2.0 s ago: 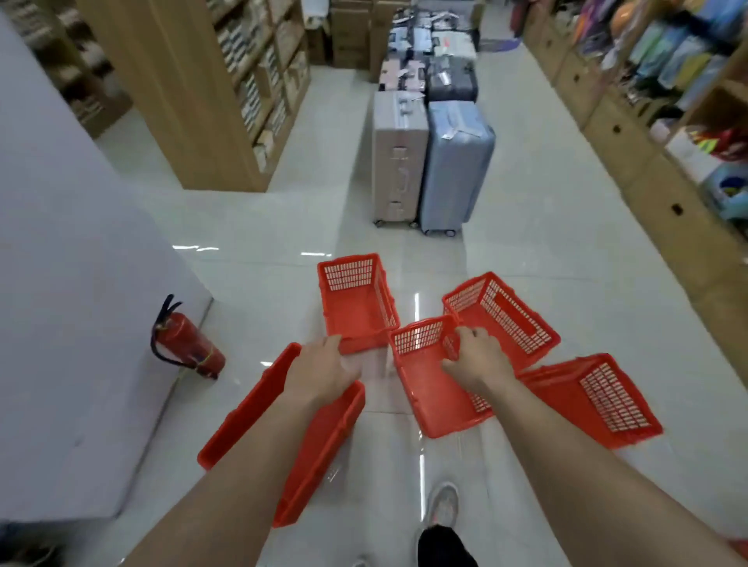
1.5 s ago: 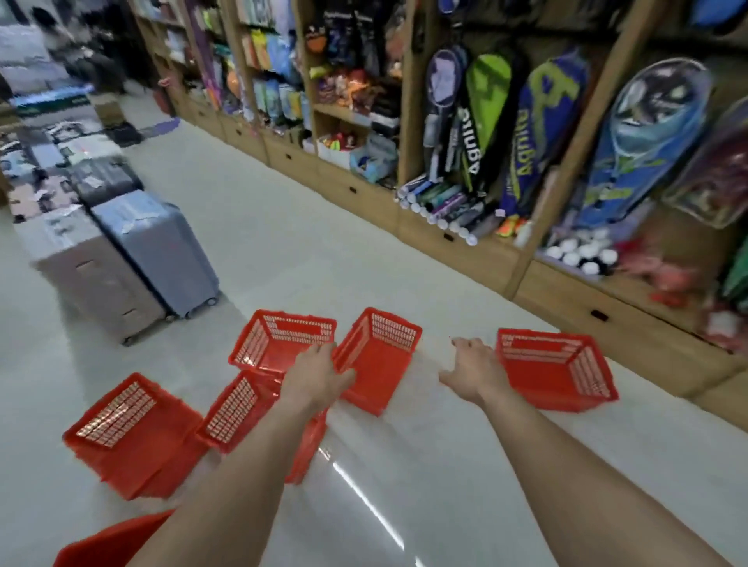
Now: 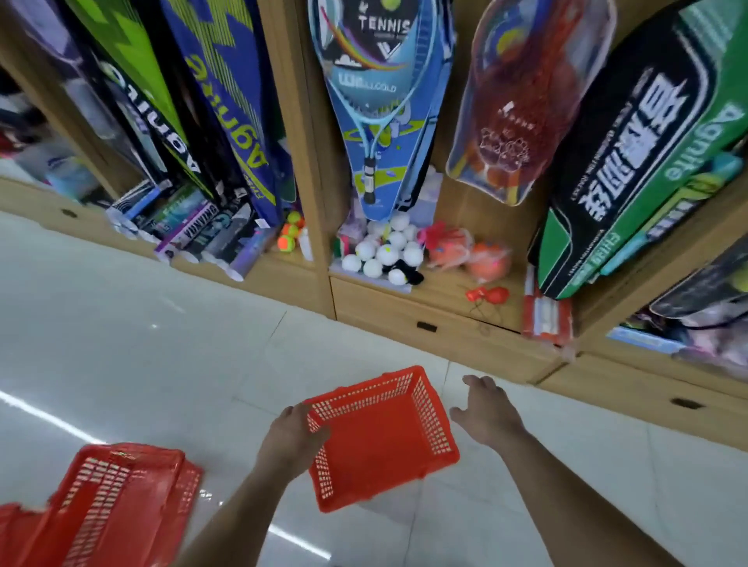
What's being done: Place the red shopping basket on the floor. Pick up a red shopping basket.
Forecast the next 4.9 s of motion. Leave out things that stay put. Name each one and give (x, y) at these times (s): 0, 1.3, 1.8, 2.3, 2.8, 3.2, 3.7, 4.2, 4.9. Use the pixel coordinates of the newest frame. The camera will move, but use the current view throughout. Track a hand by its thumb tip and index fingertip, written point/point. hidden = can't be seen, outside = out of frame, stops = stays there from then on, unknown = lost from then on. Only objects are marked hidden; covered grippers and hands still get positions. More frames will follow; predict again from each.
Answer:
red shopping basket: (380, 437) (361, 412) (271, 432) outside hidden hidden hidden outside outside
left hand: (329, 424)/(313, 408) (273, 421)/(257, 422) outside unknown
right hand: (450, 407)/(467, 375) (440, 374)/(439, 355) (396, 322)/(383, 286) outside unknown

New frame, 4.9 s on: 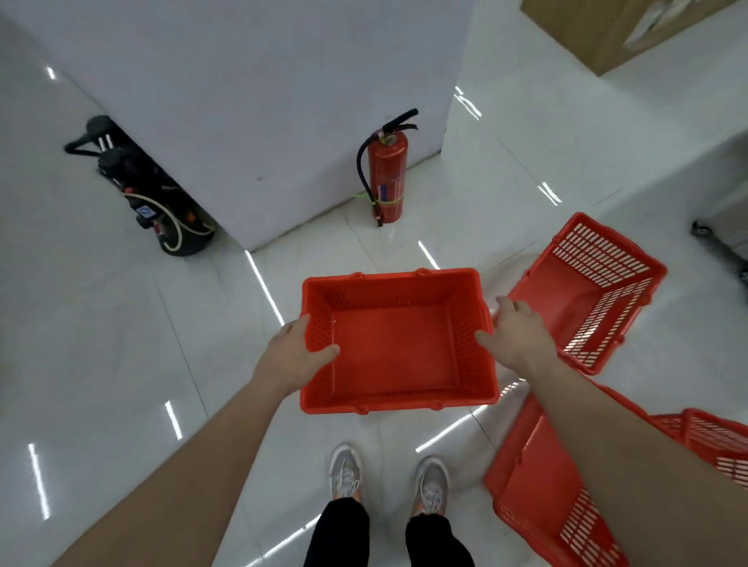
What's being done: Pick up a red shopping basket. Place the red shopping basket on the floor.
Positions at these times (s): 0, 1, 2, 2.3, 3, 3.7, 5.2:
left hand: (338, 346)/(308, 315) outside unknown

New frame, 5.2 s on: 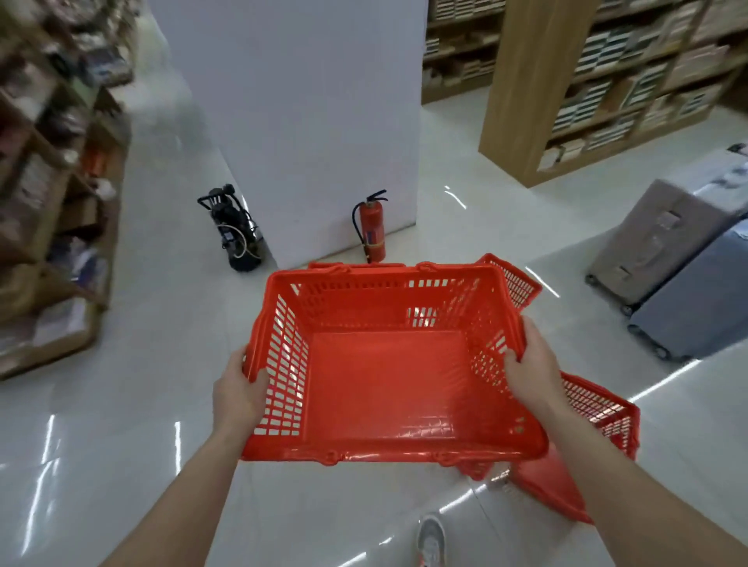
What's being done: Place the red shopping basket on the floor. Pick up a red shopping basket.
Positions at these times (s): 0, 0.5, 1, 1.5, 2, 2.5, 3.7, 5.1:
red shopping basket: (392, 365) (367, 294) (354, 273) (352, 289) (350, 294) stops
left hand: (264, 366)/(253, 346) (266, 284)/(256, 274) (280, 251)/(272, 247) (299, 266)/(286, 264) (326, 263)/(314, 260) (411, 254)/(408, 243) (633, 496)/(613, 452) (540, 440)/(529, 423)
right hand: (512, 353)/(510, 317) (455, 260)/(454, 235) (414, 241)/(413, 223) (395, 262)/(403, 252) (400, 263)/(413, 257) (461, 275)/(488, 274) outside (619, 477)/(623, 466)

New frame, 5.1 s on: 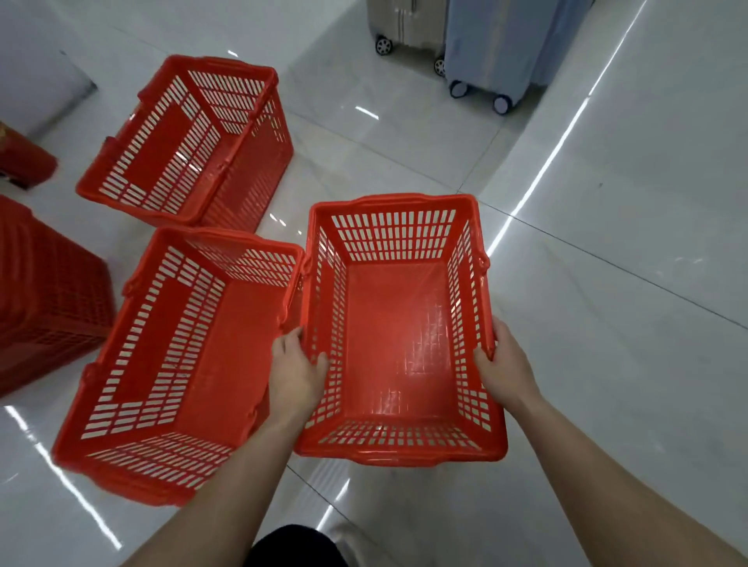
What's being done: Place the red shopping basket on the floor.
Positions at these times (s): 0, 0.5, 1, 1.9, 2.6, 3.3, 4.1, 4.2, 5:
red shopping basket: (400, 330) (414, 314) (214, 281) hidden hidden outside outside outside outside
left hand: (321, 356)/(298, 333) (312, 333)/(302, 312) unknown
right hand: (473, 343)/(473, 318) (514, 336)/(513, 312) unknown

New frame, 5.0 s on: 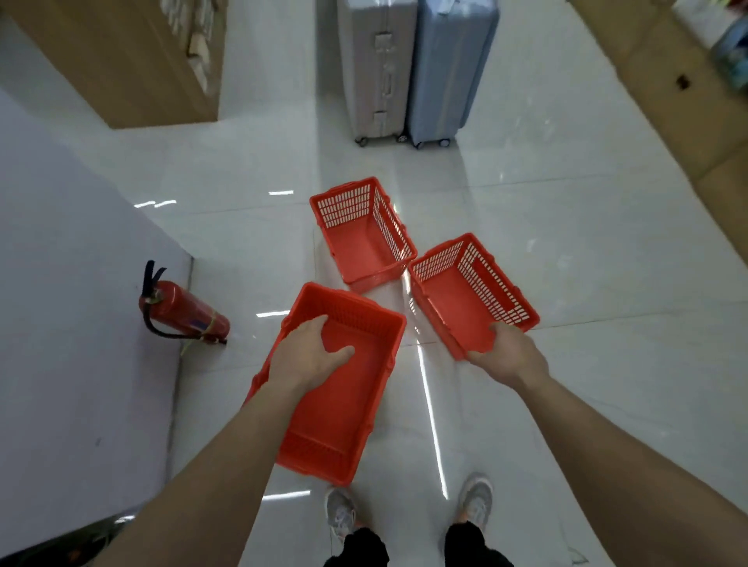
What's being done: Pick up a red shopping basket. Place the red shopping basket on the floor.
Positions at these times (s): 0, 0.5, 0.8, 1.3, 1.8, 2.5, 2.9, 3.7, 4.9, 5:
red shopping basket: (471, 296) (471, 296) (471, 296) (471, 296) (471, 296) (503, 268) (509, 239) (350, 354) (328, 355) (328, 355)
left hand: (353, 346)/(323, 312) (500, 292)/(457, 270) (514, 273)/(479, 260) (485, 282)/(455, 280) (459, 306)/(436, 310) (465, 285)/(454, 277) (469, 292)/(442, 286) (372, 446)/(362, 475) (385, 369)/(385, 399) (373, 361)/(373, 397)
right hand: (465, 353)/(488, 335) (615, 308)/(636, 287) (596, 275)/(613, 256) (547, 268)/(557, 253) (511, 287)/(516, 275) (547, 247)/(539, 239) (571, 180)/(554, 170) (328, 269)/(304, 281) (285, 307)/(264, 312) (288, 298)/(266, 299)

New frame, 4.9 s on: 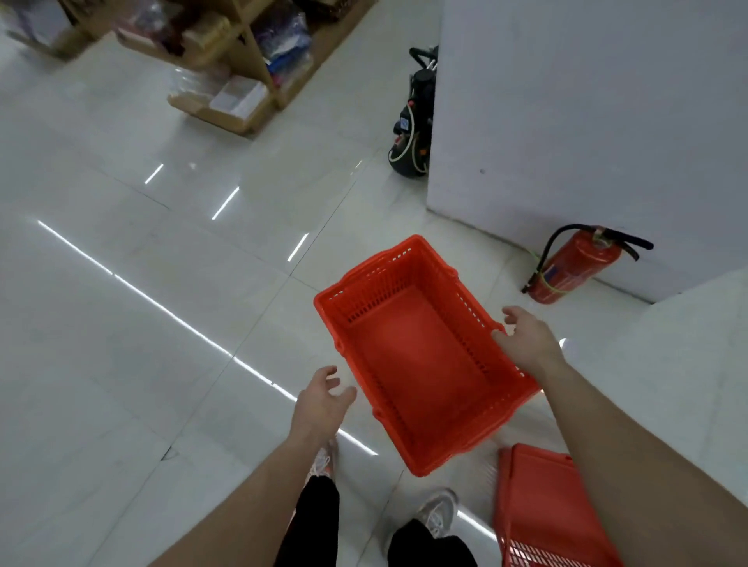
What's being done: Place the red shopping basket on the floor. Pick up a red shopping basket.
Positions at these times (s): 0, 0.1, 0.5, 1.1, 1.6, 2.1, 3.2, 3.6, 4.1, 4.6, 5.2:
red shopping basket: (549, 509) (549, 509) (549, 509) (549, 509) (549, 509) (596, 544) (481, 448) (399, 371) (427, 350) stops
left hand: (354, 385)/(334, 368) (366, 376)/(342, 356) (474, 410)/(455, 351) outside/(673, 505) (609, 502)/(610, 460) (590, 477)/(592, 467) (358, 398)/(358, 380) (295, 380)/(290, 368) (352, 395)/(337, 385) (358, 405)/(345, 399) (384, 392)/(356, 368)
right hand: (492, 333)/(503, 312) (499, 340)/(517, 320) (623, 484)/(667, 468) outside outside outside (653, 468)/(667, 430) (504, 322)/(508, 285) (498, 285)/(493, 260) (477, 287)/(465, 266) (509, 357)/(525, 331)

